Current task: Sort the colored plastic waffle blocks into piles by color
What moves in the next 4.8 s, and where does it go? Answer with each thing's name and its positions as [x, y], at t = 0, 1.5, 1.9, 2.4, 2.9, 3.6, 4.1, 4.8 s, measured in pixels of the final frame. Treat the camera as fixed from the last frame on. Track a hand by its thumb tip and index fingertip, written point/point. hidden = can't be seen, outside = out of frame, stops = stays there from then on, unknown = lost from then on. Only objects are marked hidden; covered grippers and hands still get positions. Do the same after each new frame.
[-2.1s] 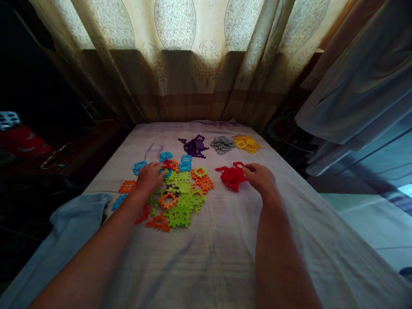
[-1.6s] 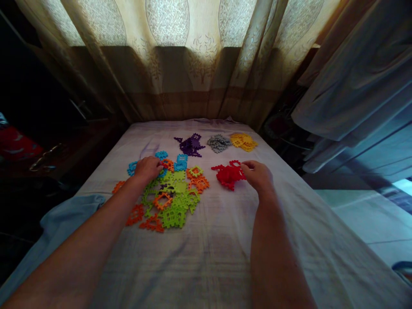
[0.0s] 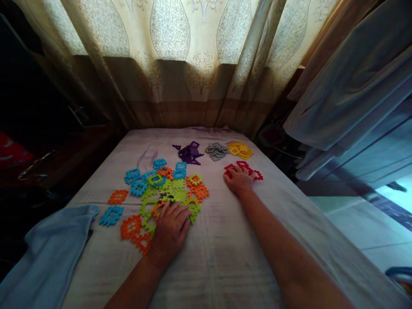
pile of red waffle blocks: [245, 173] [257, 172] stops
lime green waffle block: hidden hidden [188, 210] [204, 203] [224, 211] [221, 206] [224, 212] hidden
lime green waffle block: hidden hidden hidden hidden hidden [172, 227] [172, 227] [210, 207]
left hand: [186, 220]/[192, 213] [190, 220]/[194, 215] [165, 215]/[167, 209] [155, 237]/[150, 218] [152, 236]/[148, 218] [151, 235]/[152, 225] [154, 237]/[151, 220] [154, 239]/[150, 221]
right hand: [225, 174]/[228, 170] [227, 182]/[227, 176] [191, 215]/[190, 201] [206, 210]/[204, 206] [198, 216]/[199, 207] [224, 209]/[222, 207] [184, 227]/[183, 216] [206, 212]/[209, 200]

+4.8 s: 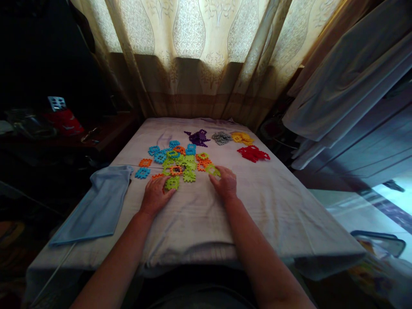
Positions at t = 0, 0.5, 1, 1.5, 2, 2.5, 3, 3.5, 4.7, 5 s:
lime green waffle block: [214, 171] [225, 173] [226, 174] hidden hidden hidden hidden hidden hidden hidden
lime green waffle block: [172, 183] [175, 183] [186, 187] [231, 172] [229, 175] [231, 175] [231, 175] hidden hidden hidden
lime green waffle block: hidden hidden hidden hidden [190, 166] [191, 167] [197, 166] [227, 172] hidden hidden
lime green waffle block: [189, 176] [189, 176] [189, 176] [189, 176] [189, 176] [189, 176] [189, 176] [189, 176] [230, 170] [229, 171]
left hand: [173, 189]/[170, 178] [176, 189]/[173, 177] [185, 194]/[184, 177] [171, 185]/[172, 176] [168, 186]/[169, 178] [164, 186]/[167, 178] [166, 187]/[167, 179] [166, 188]/[170, 181] [169, 188]/[173, 184] [170, 188]/[174, 185]
right hand: [211, 175]/[213, 168] [225, 173]/[226, 169] [192, 183]/[190, 179] [239, 170]/[237, 169] [238, 171]/[236, 169] [190, 178]/[191, 173] [202, 172]/[200, 170] [228, 170]/[228, 169] [230, 171]/[236, 168] [230, 173]/[234, 168]

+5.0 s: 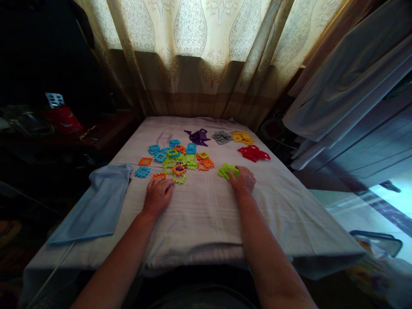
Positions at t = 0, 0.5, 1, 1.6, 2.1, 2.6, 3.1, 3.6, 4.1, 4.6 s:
orange open-frame waffle block: [179, 170] [179, 170] [179, 170] [179, 170] [179, 170] [183, 173] [183, 179] stops
lime green open-frame waffle block: [180, 179] [180, 179] [180, 179] [191, 183] [236, 176] hidden hidden hidden hidden hidden
lime green waffle block: hidden hidden hidden hidden hidden [190, 164] [188, 160] [189, 159] [218, 162] hidden
left hand: [171, 187]/[174, 185] [176, 190]/[180, 187] [177, 192]/[182, 189] [176, 190]/[180, 187] [176, 187]/[179, 180] [185, 184]/[187, 179] [181, 178]/[183, 178] [178, 177]/[181, 176] stops
right hand: [230, 172]/[234, 168] [198, 182]/[195, 176] [190, 185]/[187, 181] [196, 184]/[193, 183] [236, 175]/[235, 173] [217, 171]/[214, 167] [190, 165]/[188, 161] [190, 163]/[189, 160] [217, 165]/[216, 163] [221, 168]/[225, 160]

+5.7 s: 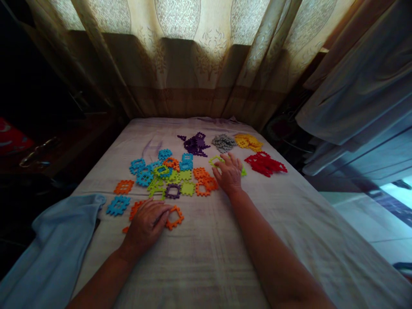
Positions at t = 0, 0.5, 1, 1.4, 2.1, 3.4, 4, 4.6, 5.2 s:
solid lime green waffle block: [187, 189] [187, 189] [186, 189] [193, 182] [223, 169] stops
purple open-frame waffle block: [173, 191] [173, 191] [173, 191] [179, 187] [202, 178] stops
right hand: [214, 168]/[213, 168] [220, 169]/[218, 167] [185, 197]/[189, 188] [193, 188]/[195, 180] [221, 173]/[222, 168] [187, 185]/[187, 185] [185, 178]/[185, 174] [182, 181]/[184, 173] [183, 173]/[186, 176]

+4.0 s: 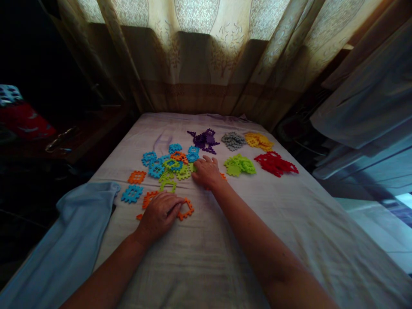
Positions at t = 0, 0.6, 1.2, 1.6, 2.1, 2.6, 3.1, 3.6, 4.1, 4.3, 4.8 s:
solid lime green waffle block: [191, 169] [193, 171] [192, 167] [205, 162] [211, 162] [217, 164] [232, 166] [233, 170] [233, 173] stops
solid blue waffle block: hidden hidden [196, 162] [197, 162] [204, 169] [215, 175] [218, 206] stops
blue open-frame waffle block: [192, 159] [192, 159] [192, 160] [193, 165] [194, 173] stops
right hand: [194, 173]/[194, 168] [192, 175]/[194, 168] [194, 167]/[196, 171] [210, 158]/[207, 163] [215, 161]/[212, 168] [219, 162]/[218, 170] [238, 158]/[235, 161] [242, 158]/[239, 157] [181, 178]/[181, 173] [179, 176]/[182, 168] [189, 176]/[188, 168]

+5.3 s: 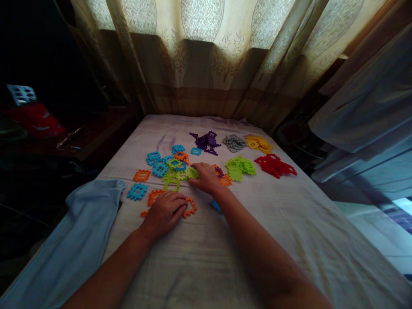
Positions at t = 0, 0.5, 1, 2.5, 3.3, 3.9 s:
lime green waffle block: [191, 173] [246, 165] [239, 165] hidden hidden hidden
left hand: [185, 205]/[189, 203] [184, 205]/[188, 204] [184, 205]/[188, 203] [161, 184]/[161, 172] [152, 179]/[153, 173] [160, 172]/[161, 173]
right hand: [191, 179]/[190, 167] [241, 169]/[245, 161] [234, 167]/[234, 162] [241, 178]/[240, 171] [240, 190]/[235, 189] [240, 190]/[235, 189]

